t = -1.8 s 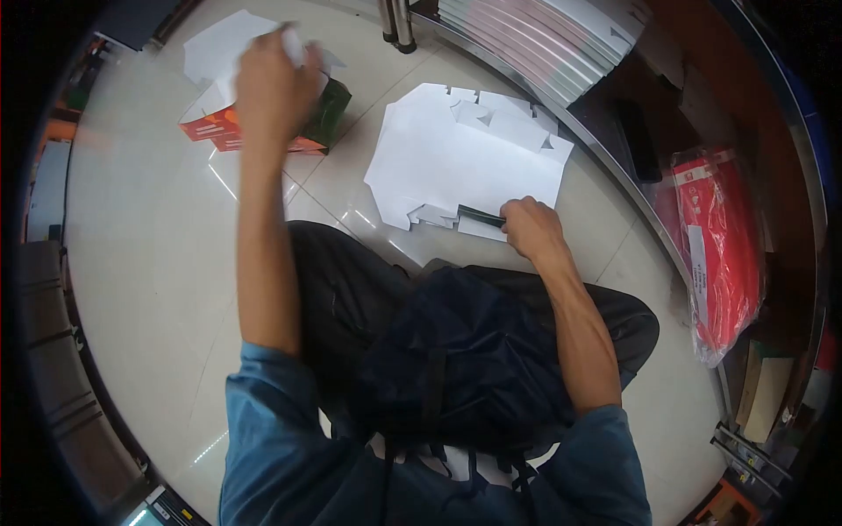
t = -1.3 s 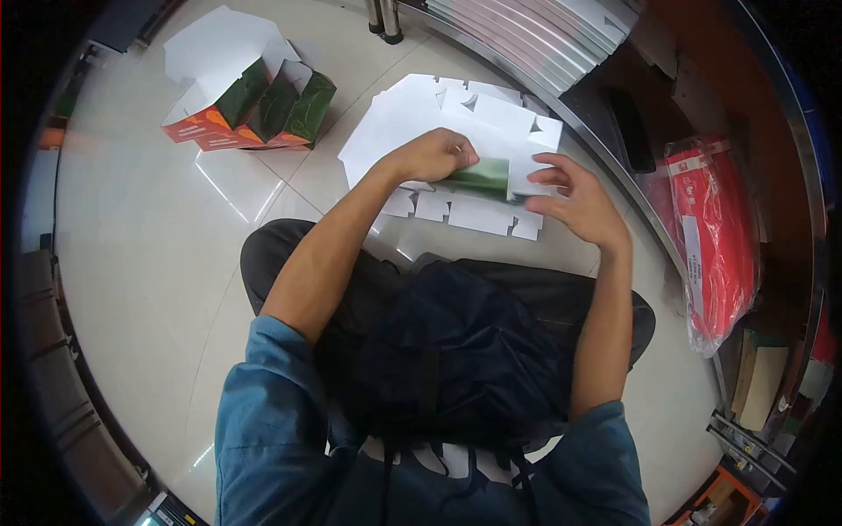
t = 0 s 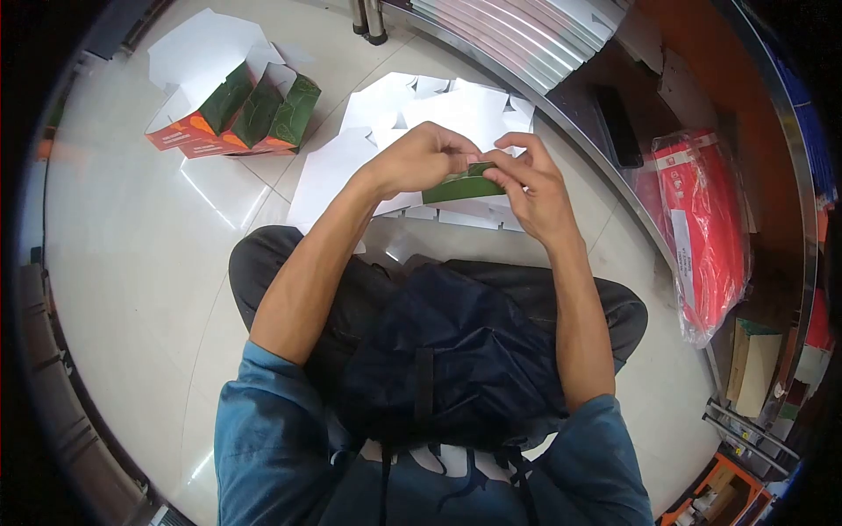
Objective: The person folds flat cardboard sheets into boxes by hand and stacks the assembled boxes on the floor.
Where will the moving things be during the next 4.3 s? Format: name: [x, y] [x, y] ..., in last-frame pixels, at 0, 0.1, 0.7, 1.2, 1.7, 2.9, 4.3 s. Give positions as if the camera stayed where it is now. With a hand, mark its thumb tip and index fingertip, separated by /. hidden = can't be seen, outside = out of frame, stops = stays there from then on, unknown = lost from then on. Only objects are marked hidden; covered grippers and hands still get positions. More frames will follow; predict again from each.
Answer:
green and red cardboard box: [421, 151] [421, 151] [429, 132] [430, 80] [495, 142] [473, 122] [442, 120]
left hand: [476, 164]/[481, 162] [483, 166]/[487, 169] [472, 96]/[494, 107] [491, 124]/[496, 120] [459, 149]/[495, 105] [473, 159]/[489, 131] [450, 82]/[475, 80]
right hand: [493, 175]/[487, 155] [489, 179]/[488, 145] [508, 172]/[505, 132] [487, 163]/[508, 113] [523, 135]/[531, 111] [483, 200]/[474, 189] [481, 186]/[478, 118]

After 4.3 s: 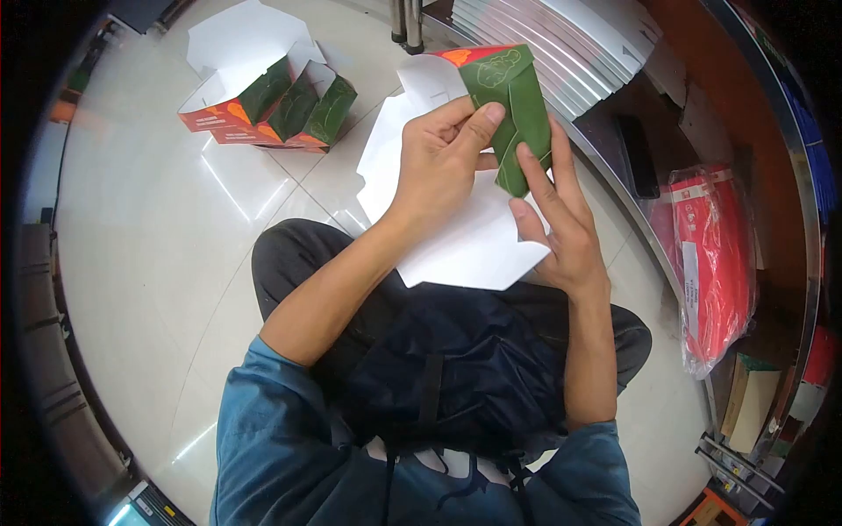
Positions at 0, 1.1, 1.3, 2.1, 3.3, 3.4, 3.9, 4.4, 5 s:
green and red cardboard box: [480, 138] [240, 47] [224, 47] [231, 59] stops
green and red cardboard box: [388, 151] [463, 160] [462, 162] [462, 164] [439, 156] [455, 162] [447, 181] [490, 134] [502, 148]
left hand: [494, 104]/[515, 104] [153, 71]/[167, 56] [166, 91]/[178, 70] [181, 81]/[183, 47] [496, 140]/[493, 142] [501, 158]/[507, 162] [501, 187]/[512, 192] [483, 89]/[484, 79] [517, 129]/[521, 109]
right hand: [511, 204]/[516, 141] [503, 240]/[509, 214] [507, 238]/[508, 224] [510, 222]/[506, 214] [556, 180]/[579, 144] [574, 173]/[591, 144] [514, 203]/[510, 179] [497, 182]/[507, 152] [518, 186]/[535, 156]

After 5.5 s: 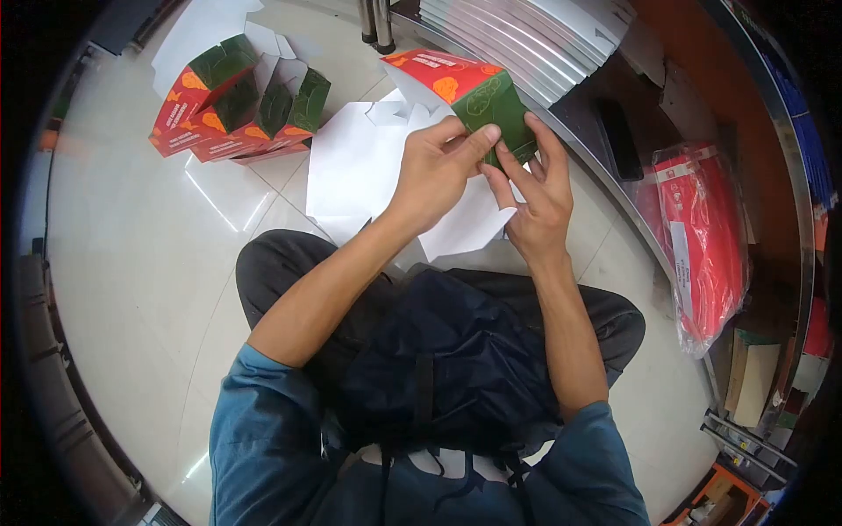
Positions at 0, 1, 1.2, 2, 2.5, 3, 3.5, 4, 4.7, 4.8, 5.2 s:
green and red cardboard box: [467, 131] [436, 134] [430, 114] [480, 143] [476, 148] [468, 150] [416, 140] [195, 315] [220, 229] [219, 228] [228, 230]
green and red cardboard box: [355, 158] [355, 158] [355, 158] [355, 158] [355, 158] [355, 158] [355, 158] [407, 174] [388, 187] [385, 186] [408, 169]
left hand: [490, 130]/[500, 124] [455, 100]/[467, 102] [471, 113]/[479, 105] [462, 193]/[484, 159] [445, 148]/[459, 102] [459, 149]/[474, 106] [417, 160]/[391, 141] [198, 322]/[195, 332] [252, 230]/[243, 227] [247, 226]/[237, 222] [476, 208]/[478, 185]
right hand: [489, 170]/[494, 144] [500, 186]/[500, 146] [490, 180]/[498, 133] [508, 177]/[517, 153] [497, 167]/[504, 159] [487, 178]/[484, 168] [461, 209]/[453, 183] [459, 226]/[456, 223] [454, 250]/[455, 240] [455, 239]/[457, 230] [519, 198]/[525, 174]

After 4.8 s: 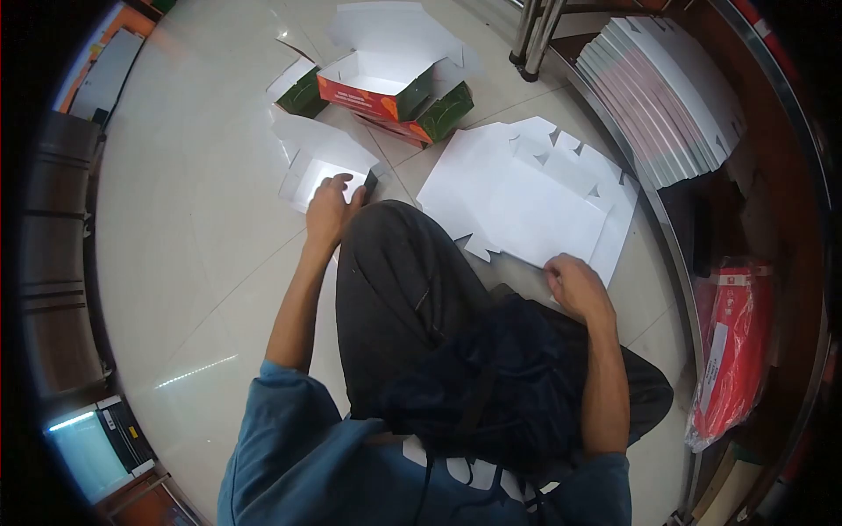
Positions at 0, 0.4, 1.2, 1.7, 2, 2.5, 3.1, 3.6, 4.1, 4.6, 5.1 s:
green and red cardboard box: [520, 206] [560, 203] [571, 228] [633, 201] [634, 203] [632, 215] [642, 200] [649, 233] [618, 180] [643, 206] [642, 220]
left hand: [360, 186]/[348, 177] [591, 257]/[594, 237] [605, 243]/[606, 248] [634, 161]/[626, 145] [632, 178]/[627, 155] [632, 179]/[638, 167] [644, 209]/[648, 213] [615, 299]/[628, 292] [629, 184]/[631, 173] [641, 222]/[646, 203] [638, 239]/[636, 204]
right hand: [551, 275]/[553, 267] [630, 263]/[638, 244] [602, 259]/[607, 237] [580, 248]/[606, 219] [602, 237]/[630, 211] [609, 239]/[632, 211] [632, 230]/[652, 213] [679, 243]/[709, 209] [618, 249]/[640, 212] [645, 238]/[667, 204] [643, 237]/[652, 218]

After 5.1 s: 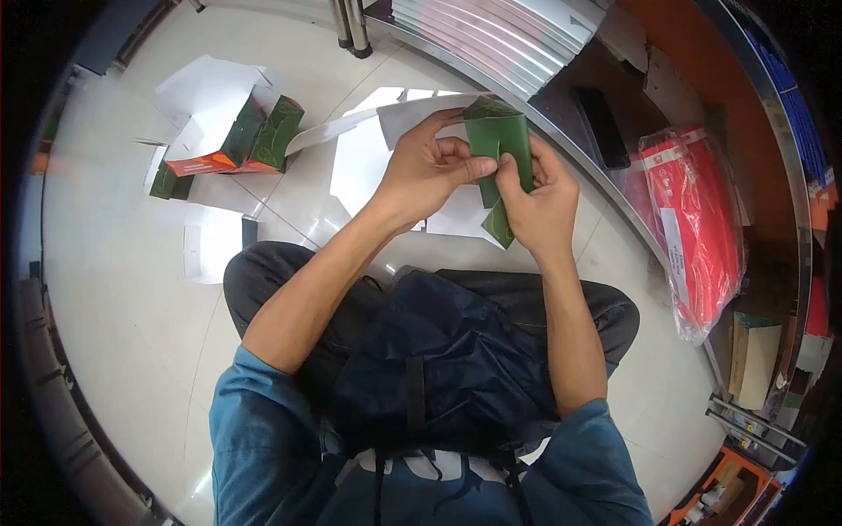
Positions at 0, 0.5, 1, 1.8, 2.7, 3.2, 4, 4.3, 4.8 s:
green and red cardboard box: [474, 145] [434, 124] [425, 108] [435, 116] [461, 150] [455, 153] [147, 98] [191, 111] [195, 117]
stack of flat white cardboard sheets: [408, 164] [408, 164] [408, 164] [408, 164] [408, 164] [408, 164] [408, 164] [408, 164] [425, 164]
left hand: [492, 165]/[480, 129] [457, 128]/[457, 113] [455, 125]/[460, 109] [474, 156]/[471, 148] [419, 143]/[433, 91] [432, 147]/[451, 96] [146, 83]/[138, 86] [225, 80]/[214, 89] [367, 156]/[353, 155]
right hand: [501, 160]/[507, 134] [466, 189]/[481, 142] [469, 199]/[476, 149] [484, 174]/[502, 122] [469, 171]/[475, 162] [473, 177]/[478, 155] [477, 178]/[476, 158] [457, 247]/[461, 216] [497, 191]/[517, 179]

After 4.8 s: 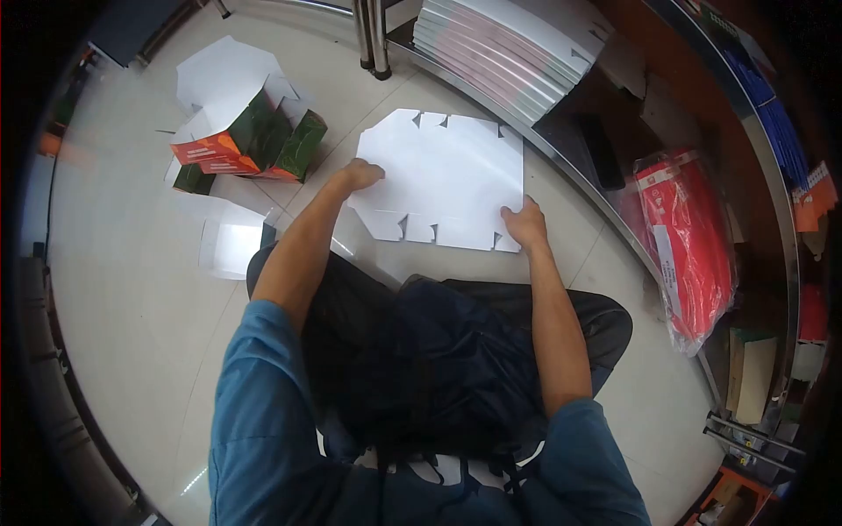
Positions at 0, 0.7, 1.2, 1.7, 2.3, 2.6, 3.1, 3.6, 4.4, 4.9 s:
stack of flat white cardboard sheets: [441, 179] [442, 179] [440, 178] [432, 199] [417, 183] [455, 134] [459, 143] [457, 148] [402, 191] [403, 178]
left hand: [383, 172]/[370, 170] [374, 158]/[359, 166] [371, 158]/[358, 164] [362, 158]/[366, 159] [321, 154]/[333, 136] [322, 125]/[329, 105] [359, 147]/[360, 135] [357, 145]/[354, 128] [372, 195]/[363, 198] [413, 223]/[387, 234]
right hand: [502, 209]/[520, 199] [512, 202]/[518, 197] [512, 199]/[512, 195] [510, 212]/[510, 208] [494, 197]/[500, 183] [551, 164]/[574, 144] [519, 183]/[529, 169] [521, 178]/[536, 164] [479, 160]/[487, 146] [474, 158]/[478, 157]

